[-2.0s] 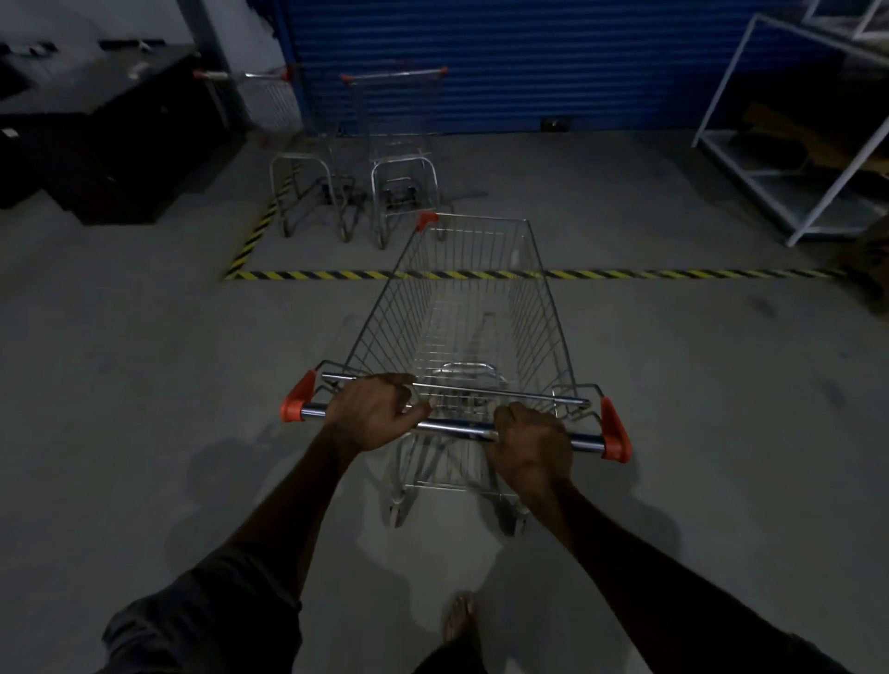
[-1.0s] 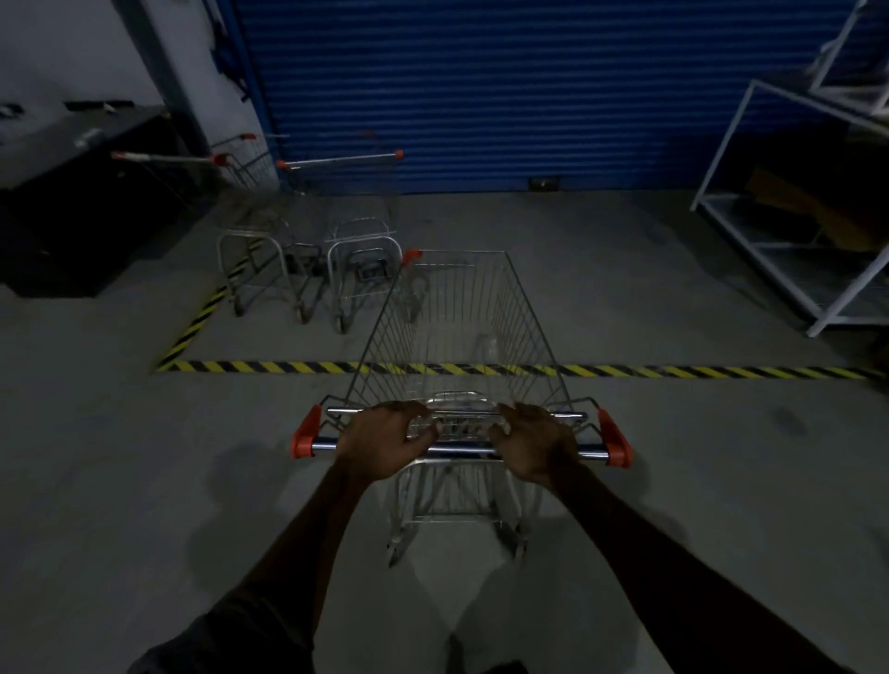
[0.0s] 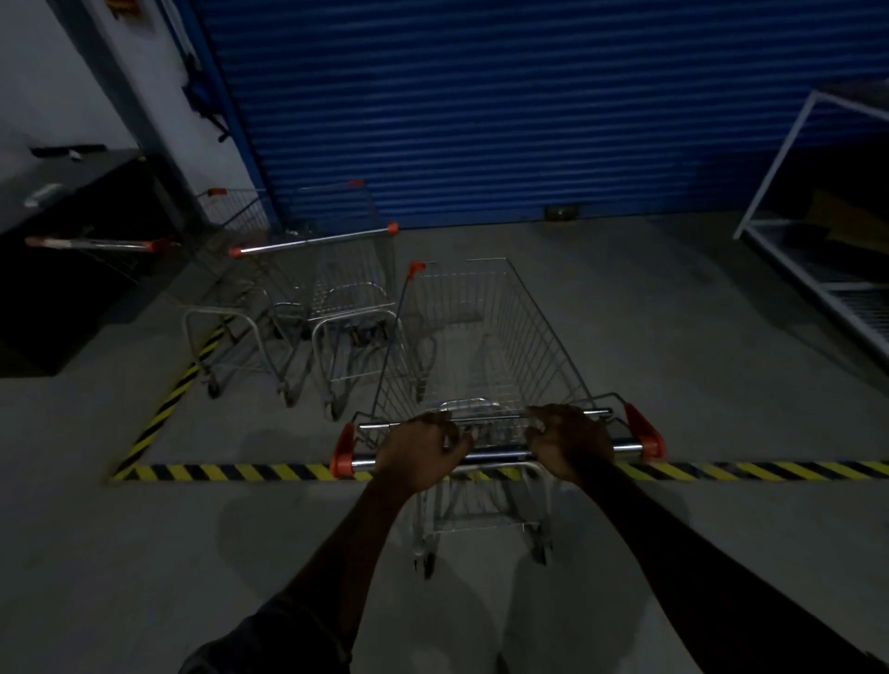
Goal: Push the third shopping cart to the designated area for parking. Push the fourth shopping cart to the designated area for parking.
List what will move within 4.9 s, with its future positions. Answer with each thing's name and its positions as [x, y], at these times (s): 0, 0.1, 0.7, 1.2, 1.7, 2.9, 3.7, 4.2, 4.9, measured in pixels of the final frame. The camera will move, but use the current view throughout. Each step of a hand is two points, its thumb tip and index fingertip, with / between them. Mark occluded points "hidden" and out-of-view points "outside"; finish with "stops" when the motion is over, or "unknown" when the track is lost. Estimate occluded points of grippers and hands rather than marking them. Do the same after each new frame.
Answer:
wire shopping cart with one red front corner: [475, 378] [471, 357] [465, 255] [449, 217] [444, 204] [466, 241] [466, 241] hidden hidden
left hand: [473, 429]/[452, 435] [471, 409]/[452, 417] [448, 304]/[432, 317] [433, 260]/[424, 269] [420, 265]/[413, 244] [377, 345]/[351, 339] outside unknown
right hand: [525, 426]/[526, 410] [522, 407]/[522, 392] [492, 308]/[496, 318] [474, 266]/[481, 274] [467, 247]/[484, 245] [415, 334]/[416, 337] outside outside unknown

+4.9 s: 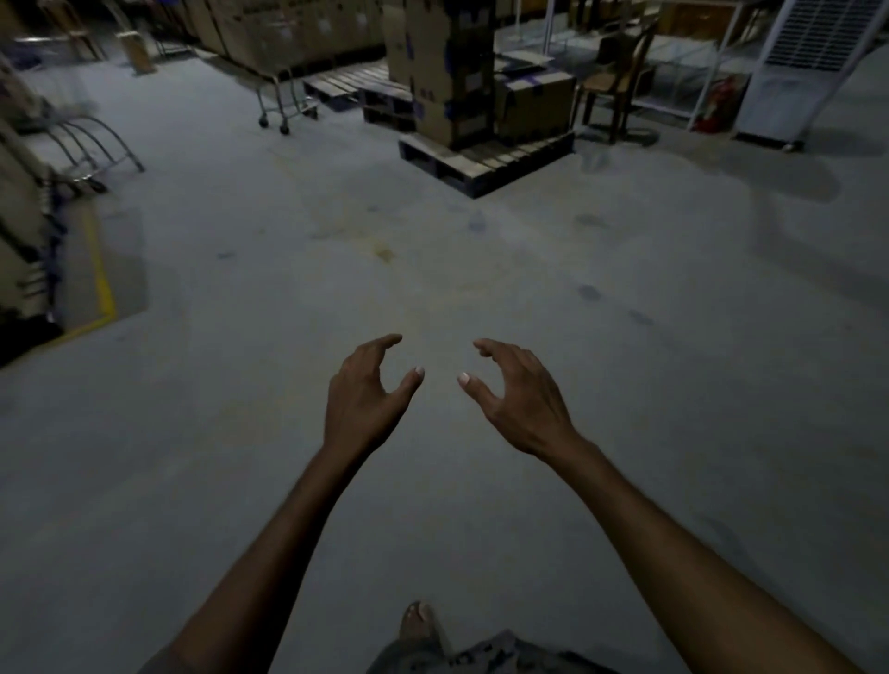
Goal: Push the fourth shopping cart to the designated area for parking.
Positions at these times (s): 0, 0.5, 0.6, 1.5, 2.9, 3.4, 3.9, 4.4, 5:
left hand: [421, 367]/[399, 335] [327, 255]/[312, 228] [323, 239]/[308, 214] [266, 128]/[254, 117] [199, 74]/[186, 60] [167, 63]/[156, 53] [144, 46]/[152, 57] [122, 20]/[134, 34] [116, 31]/[115, 34]
right hand: [464, 373]/[476, 343] [359, 236]/[372, 223] [350, 218]/[362, 207] [278, 111]/[284, 109] [215, 70]/[215, 60] [177, 59]/[178, 51] [164, 42]/[164, 55] [149, 31]/[150, 42] [117, 23]/[121, 26]

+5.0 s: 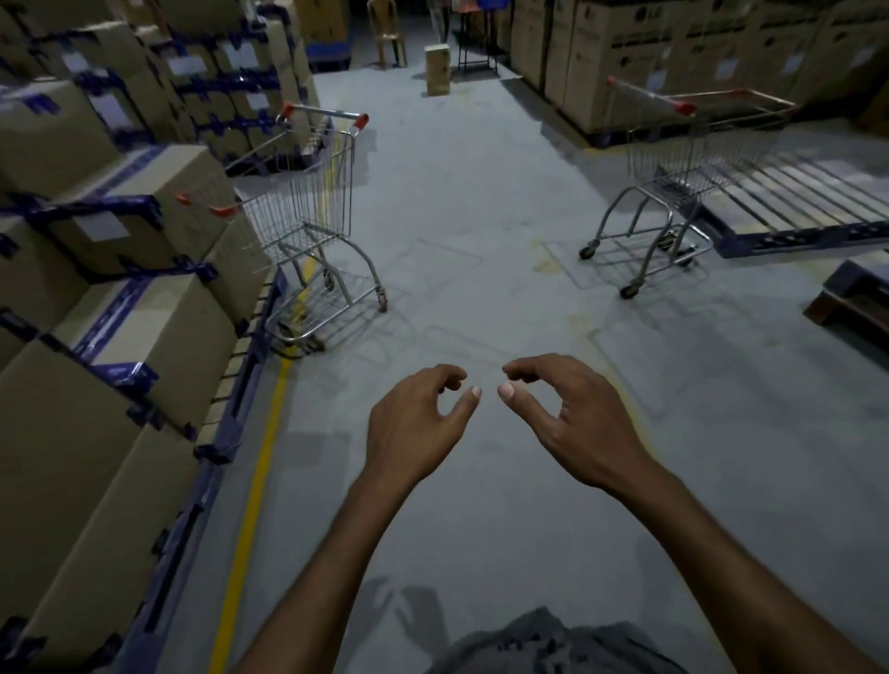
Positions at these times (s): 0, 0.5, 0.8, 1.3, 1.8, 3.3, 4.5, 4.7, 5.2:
wire shopping cart with two red front corners: [299, 220] [299, 220] [299, 220] [299, 220] [299, 220] [275, 221] [306, 223] [309, 226] [312, 231]
left hand: [478, 385]/[466, 374] [478, 217]/[472, 213] [455, 178]/[445, 166] [407, 160]/[396, 146] [371, 122]/[360, 111] [367, 104]/[353, 105] [397, 118]/[383, 120] [398, 118]/[382, 121] [392, 117]/[391, 128]
right hand: [510, 384]/[509, 371] [497, 246]/[501, 245] [477, 197]/[479, 189] [420, 157]/[420, 141] [387, 133]/[389, 122] [366, 104]/[359, 95] [406, 109]/[392, 105] [408, 111]/[394, 104] [396, 111]/[380, 103]

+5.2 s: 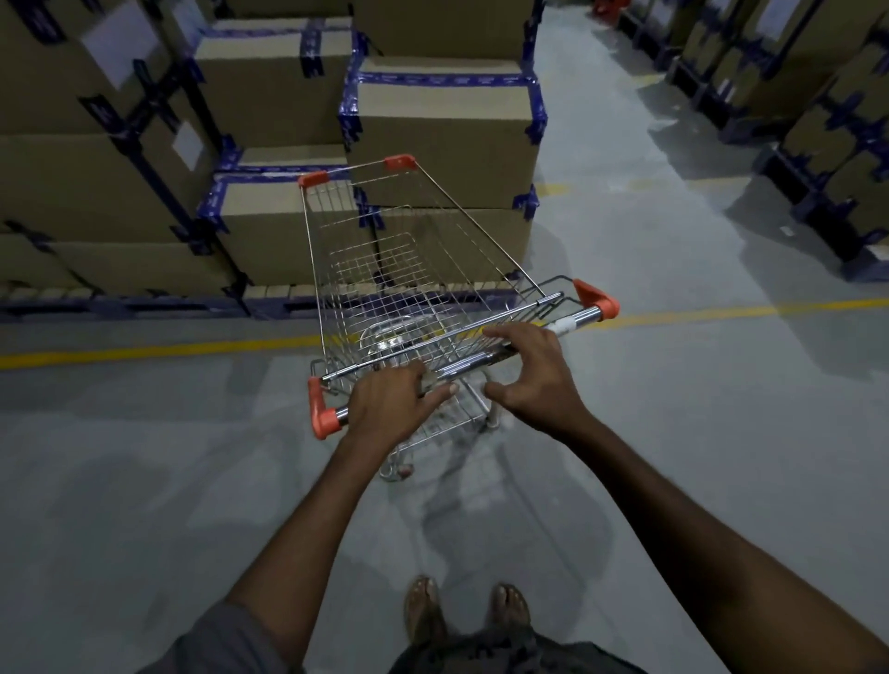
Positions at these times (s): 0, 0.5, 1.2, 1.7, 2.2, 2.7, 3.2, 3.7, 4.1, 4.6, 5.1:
wire shopping cart with two red front corners: [414, 306] [404, 315] [398, 323] [365, 366] [317, 415] [261, 434] [217, 446] [157, 489] [97, 554] [3, 599] outside
left hand: [458, 381]/[422, 385] [419, 406]/[380, 413] [393, 430]/[362, 435] [374, 514]/[344, 529] [367, 614]/[323, 581] [289, 645]/[232, 603] [243, 644]/[180, 631] outside outside outside outside
right hand: [487, 387]/[487, 335] [461, 399]/[468, 356] [446, 403]/[481, 397] [462, 475]/[479, 460] [438, 533]/[424, 504] [368, 565]/[357, 538] [327, 555]/[326, 532] [255, 598]/[257, 572] [196, 651]/[140, 626] outside outside

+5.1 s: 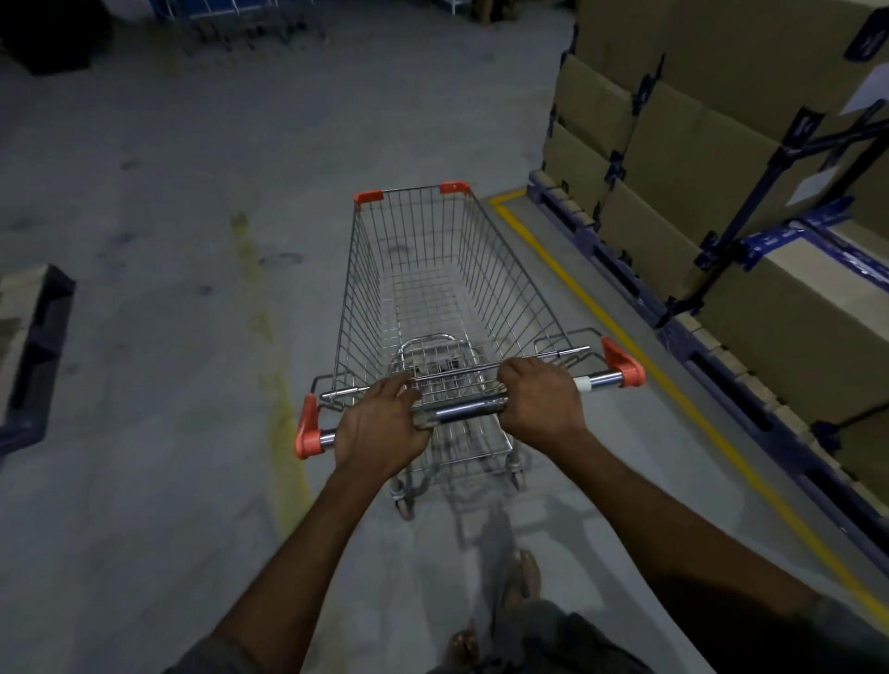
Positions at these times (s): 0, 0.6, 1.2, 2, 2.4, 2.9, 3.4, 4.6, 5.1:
wire shopping cart with two red front corners: [438, 322] [429, 239] [402, 169] [368, 112] [368, 88] [357, 57] [345, 35] outside outside
left hand: [421, 423]/[414, 394] [427, 316]/[393, 321] [402, 226]/[376, 236] [358, 158]/[347, 155] [353, 129]/[345, 130] [347, 93]/[340, 80] [339, 63]/[329, 72] [327, 22]/[319, 22] [319, 8]/[310, 9]
right hand: [509, 410]/[507, 386] [445, 308]/[469, 294] [419, 220]/[441, 218] [389, 153]/[395, 151] [380, 124]/[383, 126] [379, 93]/[381, 85] [368, 61]/[371, 60] [353, 15]/[356, 16] [343, 6]/[346, 2]

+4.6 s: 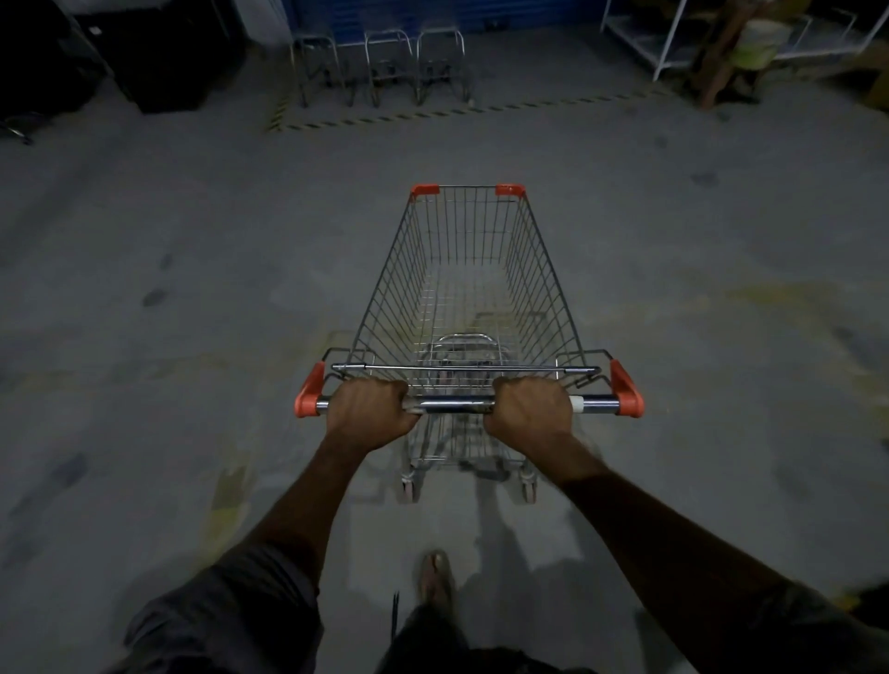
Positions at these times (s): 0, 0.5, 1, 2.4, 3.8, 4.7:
wire shopping cart with two red front corners: [467, 320] [456, 219] [461, 167] [493, 65] [518, 3] outside
left hand: [413, 404]/[388, 401] [418, 285]/[395, 283] [432, 220]/[416, 217] [467, 98]/[460, 99] [501, 27]/[500, 20] outside
right hand: [496, 404]/[506, 396] [479, 294]/[491, 285] [486, 220]/[496, 218] [496, 98]/[503, 95] [523, 24]/[528, 25] outside

